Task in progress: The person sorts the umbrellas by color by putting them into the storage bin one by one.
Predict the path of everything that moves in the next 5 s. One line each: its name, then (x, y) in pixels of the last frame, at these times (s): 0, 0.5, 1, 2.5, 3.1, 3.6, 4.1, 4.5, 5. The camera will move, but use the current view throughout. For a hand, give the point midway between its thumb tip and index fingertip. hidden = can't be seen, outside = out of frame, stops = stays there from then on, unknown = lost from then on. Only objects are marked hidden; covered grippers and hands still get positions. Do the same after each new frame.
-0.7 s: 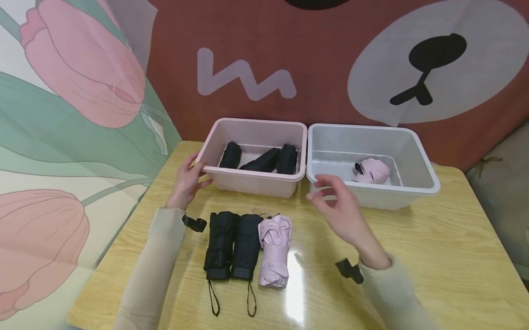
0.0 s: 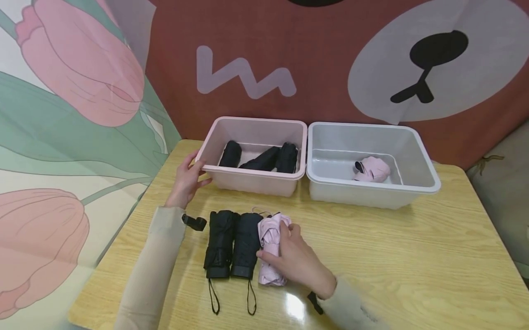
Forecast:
pink folded umbrella: (274, 248) (275, 249) (277, 249) (292, 224) (332, 190) (363, 165) (367, 157) (363, 151) (359, 147)
right hand: (273, 235) (277, 243) (279, 243) (297, 225) (333, 200) (361, 171) (371, 160) (367, 157) (366, 153)

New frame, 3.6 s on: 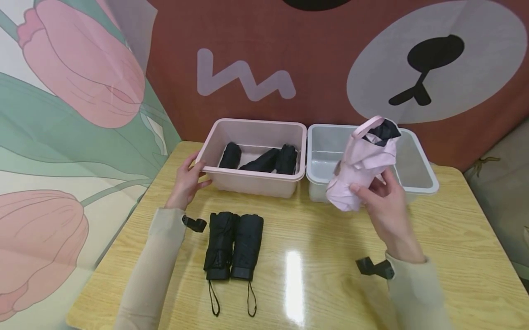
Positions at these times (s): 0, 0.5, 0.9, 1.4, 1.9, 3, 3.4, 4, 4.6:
pink folded umbrella: (362, 166) (366, 158) (362, 153) (358, 148) (355, 146) (328, 166) stops
right hand: (361, 172) (371, 161) (366, 158) (365, 154) (364, 152) (362, 153) (358, 157) (341, 170) (268, 218)

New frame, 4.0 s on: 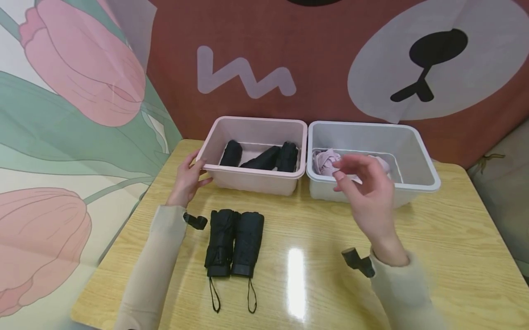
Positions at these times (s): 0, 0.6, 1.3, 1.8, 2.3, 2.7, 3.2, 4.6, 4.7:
black folded umbrella: (247, 244) (247, 244) (248, 244) (262, 244) (270, 243) (270, 243) (270, 242) (286, 214) (290, 210)
right hand: (340, 167) (268, 216) (240, 237) (253, 245) (265, 242) (266, 241) (270, 239) (293, 216) (296, 213)

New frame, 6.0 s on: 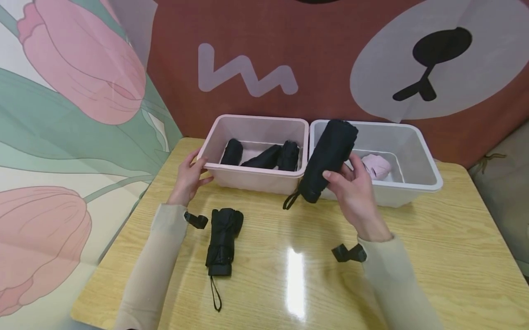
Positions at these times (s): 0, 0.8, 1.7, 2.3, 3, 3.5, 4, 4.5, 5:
black folded umbrella: (328, 160) (300, 140) (269, 154) stops
black folded umbrella: (222, 241) (222, 241) (222, 241) (222, 241) (222, 241) (221, 241) (229, 242) (234, 239) (234, 240)
right hand: (333, 158) (306, 137) (293, 159) (266, 189) (237, 215) (210, 237) (220, 250) (235, 236) (233, 239)

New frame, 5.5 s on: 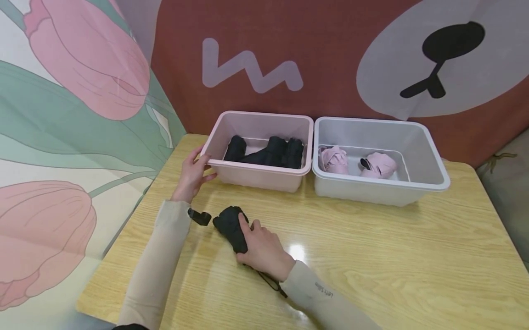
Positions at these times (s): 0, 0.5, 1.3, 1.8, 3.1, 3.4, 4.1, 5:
black folded umbrella: (239, 237) (241, 234) (251, 216) (271, 191) (320, 132) (317, 129) (295, 129) (276, 131)
right hand: (240, 235) (244, 232) (256, 218) (277, 200) (323, 142) (322, 137) (300, 139) (282, 136)

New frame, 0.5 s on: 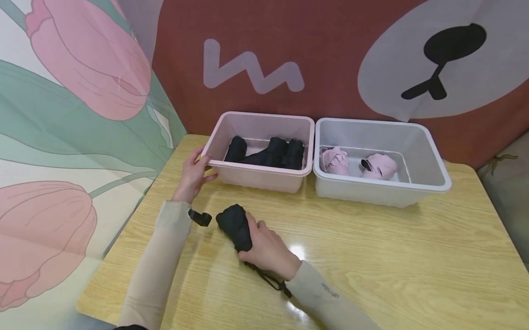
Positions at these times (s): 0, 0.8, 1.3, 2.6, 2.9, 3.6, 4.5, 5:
black folded umbrella: (241, 235) (251, 216) (272, 192) (322, 133) (319, 130) (296, 129) (277, 132) (269, 132)
right hand: (245, 233) (257, 219) (278, 201) (324, 143) (323, 139) (302, 140) (283, 137) (280, 136)

